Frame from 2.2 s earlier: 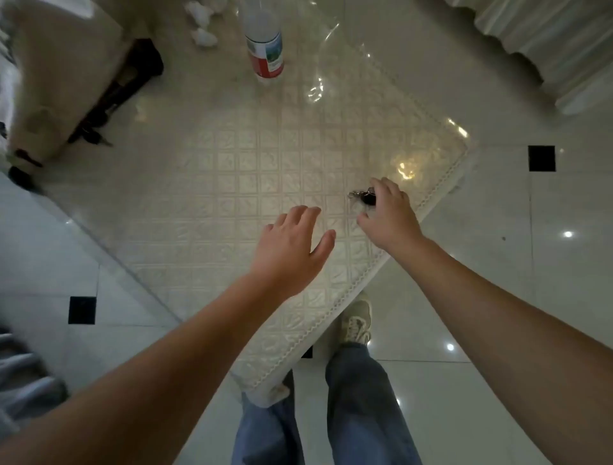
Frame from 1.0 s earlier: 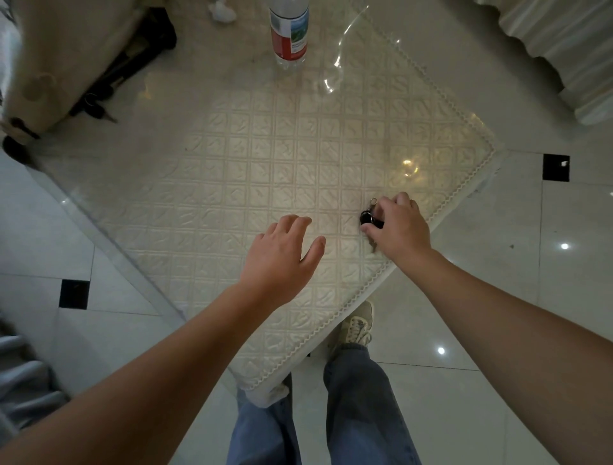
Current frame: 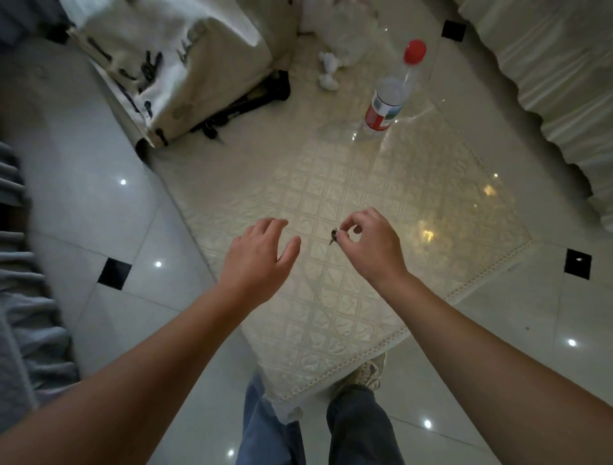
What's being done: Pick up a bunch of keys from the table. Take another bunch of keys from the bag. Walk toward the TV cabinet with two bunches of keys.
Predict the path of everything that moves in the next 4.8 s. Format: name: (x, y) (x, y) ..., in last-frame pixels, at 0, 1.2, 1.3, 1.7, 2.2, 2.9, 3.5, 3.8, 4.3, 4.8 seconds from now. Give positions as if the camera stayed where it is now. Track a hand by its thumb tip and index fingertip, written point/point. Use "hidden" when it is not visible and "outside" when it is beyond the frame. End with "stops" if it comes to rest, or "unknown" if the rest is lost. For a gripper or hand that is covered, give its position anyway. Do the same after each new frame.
bunch of keys with black heads: (334, 236) (260, 171) (256, 171) (256, 173) (269, 181) (285, 222) (362, 214) outside hidden hidden
black-headed keys on a ring: (211, 132) (211, 132) (211, 132) (211, 132) (228, 123) (260, 197) (317, 184) (450, 113) hidden hidden
left hand: (297, 236)/(286, 220) (222, 159)/(214, 143) (218, 148)/(211, 134) (211, 132)/(203, 133) (221, 123)/(218, 127) (258, 197)/(255, 199) (314, 169)/(308, 175) (505, 5)/(472, 25) unknown
right hand: (338, 231)/(341, 235) (267, 164)/(265, 168) (262, 164)/(261, 168) (262, 165)/(261, 169) (274, 174)/(274, 178) (291, 218)/(291, 220) (375, 198)/(372, 207) outside unknown

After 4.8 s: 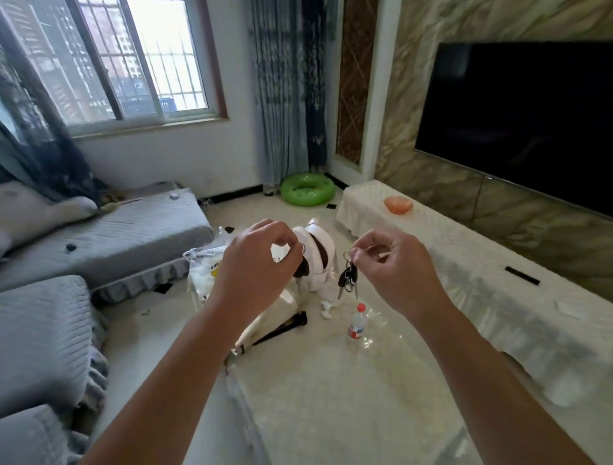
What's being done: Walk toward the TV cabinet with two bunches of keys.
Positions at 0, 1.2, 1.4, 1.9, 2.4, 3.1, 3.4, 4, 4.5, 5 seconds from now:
bunch of keys with black heads: (348, 277) outside outside outside outside outside outside (530, 166) (490, 146) (432, 142)
black-headed keys on a ring: (302, 268) outside outside outside outside outside (606, 192) (518, 161) (485, 142) (426, 139)
left hand: (298, 243)/(297, 246) outside outside outside outside outside (598, 188)/(596, 188) (512, 160)/(511, 160) (479, 140)/(478, 142) (421, 139)/(422, 140)
right hand: (351, 248)/(352, 254) outside outside outside outside outside outside (530, 158)/(530, 159) (487, 140)/(489, 141) (432, 139)/(433, 139)

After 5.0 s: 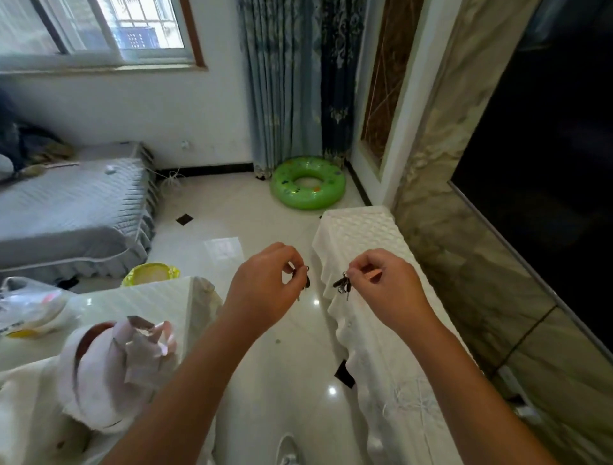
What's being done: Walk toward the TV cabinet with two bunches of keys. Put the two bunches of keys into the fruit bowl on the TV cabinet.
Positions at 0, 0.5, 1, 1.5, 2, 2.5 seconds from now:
bunch of keys with black heads: (343, 285) (350, 221) (394, 198) (395, 207) (379, 260) (373, 273)
black-headed keys on a ring: (306, 281) (325, 213) (370, 189) (384, 202) (371, 253) (366, 270)
left hand: (302, 268)/(302, 273) (324, 204)/(321, 207) (370, 182)/(368, 185) (383, 198)/(381, 200) (370, 250)/(368, 252) (365, 267)/(364, 269)
right hand: (350, 269)/(348, 272) (357, 209)/(356, 212) (398, 190)/(397, 191) (402, 203)/(400, 203) (385, 258)/(383, 259) (378, 272)/(377, 273)

